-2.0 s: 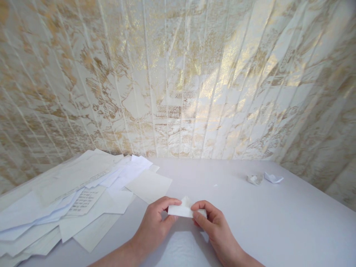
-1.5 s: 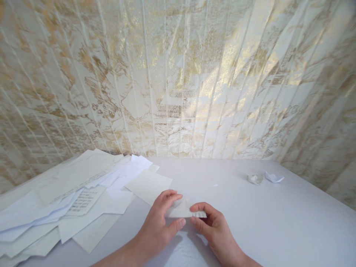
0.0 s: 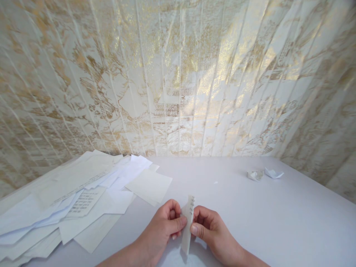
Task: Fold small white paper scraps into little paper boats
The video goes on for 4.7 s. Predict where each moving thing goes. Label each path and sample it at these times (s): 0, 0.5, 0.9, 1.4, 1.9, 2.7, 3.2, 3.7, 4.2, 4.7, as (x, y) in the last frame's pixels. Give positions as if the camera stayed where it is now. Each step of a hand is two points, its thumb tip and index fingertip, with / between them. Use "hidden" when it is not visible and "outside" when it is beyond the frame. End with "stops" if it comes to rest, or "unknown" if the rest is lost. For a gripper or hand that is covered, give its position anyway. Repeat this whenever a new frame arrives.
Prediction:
folded white paper scrap with writing: (187, 224) (188, 226) (187, 219) (188, 216) (190, 222) (193, 227) (191, 221) (190, 219) (191, 226) (192, 228)
left hand: (189, 218)/(179, 218) (191, 220)/(182, 224) (196, 232)/(183, 225) (188, 228)/(183, 214) (182, 234)/(192, 206) (187, 240)/(196, 223) (183, 230)/(189, 202) (185, 225)/(185, 202) (187, 223)/(187, 225) (187, 227)/(191, 237)
right hand: (192, 228)/(191, 229) (191, 227)/(191, 228) (187, 227)/(190, 230) (192, 223)/(193, 229) (196, 226)/(192, 225) (200, 229)/(197, 224) (196, 219)/(192, 219) (195, 211)/(189, 209) (197, 218)/(183, 215) (196, 219)/(181, 216)

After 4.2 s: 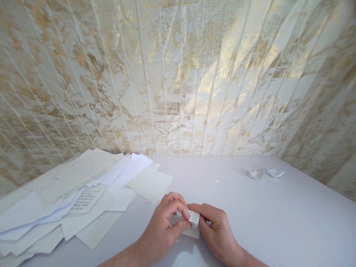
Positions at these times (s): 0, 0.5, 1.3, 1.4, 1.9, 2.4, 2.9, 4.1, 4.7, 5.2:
folded white paper scrap with writing: (192, 223) (192, 225) (192, 229) (191, 231) (187, 234) (182, 236) (185, 210) (185, 216) (186, 217) (184, 228)
left hand: (188, 220)/(187, 222) (188, 224)/(192, 234) (189, 228)/(187, 230) (185, 223)/(184, 227) (181, 214)/(184, 222) (186, 217)/(180, 224) (191, 222)/(190, 208) (178, 212)/(184, 204) (180, 212)/(186, 200) (187, 216)/(189, 228)
right hand: (198, 215)/(184, 213) (196, 216)/(182, 214) (196, 220)/(184, 222) (193, 220)/(183, 221) (193, 220)/(182, 213) (190, 237)/(189, 242) (191, 211)/(195, 223) (187, 217)/(195, 234) (191, 218)/(196, 234) (191, 226)/(195, 238)

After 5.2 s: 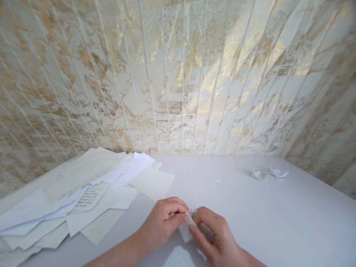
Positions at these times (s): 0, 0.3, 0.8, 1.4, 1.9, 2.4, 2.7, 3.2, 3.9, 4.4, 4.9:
folded white paper scrap with writing: (187, 226) (188, 225) (189, 229) (190, 237) (193, 231) (188, 212) (187, 214) (191, 206) (188, 212) (185, 229) (183, 226)
left hand: (190, 215)/(191, 226) (190, 214)/(189, 223) (190, 215)/(182, 223) (192, 225)/(186, 234) (193, 229)/(184, 225) (192, 217)/(190, 215) (191, 216)/(186, 217) (187, 205)/(189, 202) (184, 204)/(181, 208) (190, 225)/(188, 223) (187, 209)/(179, 216)
right hand: (193, 225)/(197, 236) (195, 220)/(195, 232) (194, 221)/(200, 234) (192, 220)/(196, 232) (195, 210)/(200, 224) (197, 208)/(200, 222) (193, 216)/(200, 229) (200, 203)/(204, 215) (197, 213)/(203, 227) (196, 231)/(204, 243) (196, 227)/(203, 237)

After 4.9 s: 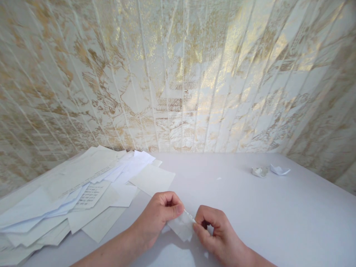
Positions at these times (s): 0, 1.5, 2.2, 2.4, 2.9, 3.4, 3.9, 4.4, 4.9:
folded white paper scrap with writing: (183, 224) (185, 210) (195, 245) (197, 244) (192, 220) (194, 214) (192, 208) stops
left hand: (187, 208)/(179, 214) (190, 222)/(190, 212) (191, 252)/(198, 258) (193, 258)/(193, 256) (193, 215)/(190, 215) (192, 217)/(202, 210) (187, 211)/(190, 201) (186, 208)/(191, 204) (190, 218)/(192, 207)
right hand: (196, 225)/(203, 235) (196, 233)/(189, 229) (192, 222)/(199, 240) (196, 213)/(207, 238) (192, 211)/(200, 229) (195, 207)/(199, 223) (202, 213)/(195, 204) (200, 206)/(193, 206) (194, 212)/(194, 215)

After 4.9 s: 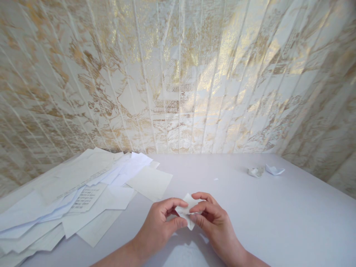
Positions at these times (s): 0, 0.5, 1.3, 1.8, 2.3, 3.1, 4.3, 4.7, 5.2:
folded white paper scrap with writing: (188, 211) (189, 209) (189, 207) (188, 210) (187, 211) (185, 215) (192, 223) (189, 227) (188, 207)
left hand: (187, 219)/(188, 208) (183, 211)/(182, 212) (182, 203)/(179, 210) (182, 205)/(177, 214) (189, 211)/(180, 195) (185, 210)/(175, 193) (185, 212)/(183, 200) (195, 223)/(187, 209) (194, 215)/(190, 213)
right hand: (190, 213)/(190, 216) (192, 209)/(192, 216) (194, 205)/(198, 213) (193, 205)/(200, 214) (191, 209)/(198, 217) (192, 209)/(199, 213) (194, 209)/(201, 220) (188, 216)/(196, 225) (197, 208)/(198, 214)

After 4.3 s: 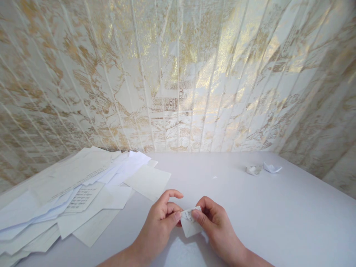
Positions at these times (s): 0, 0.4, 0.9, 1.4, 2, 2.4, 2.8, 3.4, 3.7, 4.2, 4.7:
folded white paper scrap with writing: (191, 222) (188, 226) (186, 206) (186, 207) (188, 205) (187, 201) (187, 203) (186, 204) (184, 207) stops
left hand: (183, 211)/(182, 199) (193, 222)/(185, 208) (193, 213)/(189, 211) (186, 207)/(185, 211) (181, 209)/(182, 207) (179, 207)/(178, 207) (183, 207)/(178, 213) (182, 205)/(176, 208) (183, 204)/(181, 205) (183, 208)/(181, 206) (189, 212)/(187, 215)
right hand: (192, 208)/(200, 219) (186, 214)/(195, 224) (195, 207)/(197, 213) (188, 210)/(191, 205) (197, 208)/(197, 211) (192, 211)/(195, 211) (193, 205)/(195, 214) (191, 203)/(196, 211) (189, 205)/(195, 214) (189, 204)/(196, 213) (187, 206)/(195, 215)

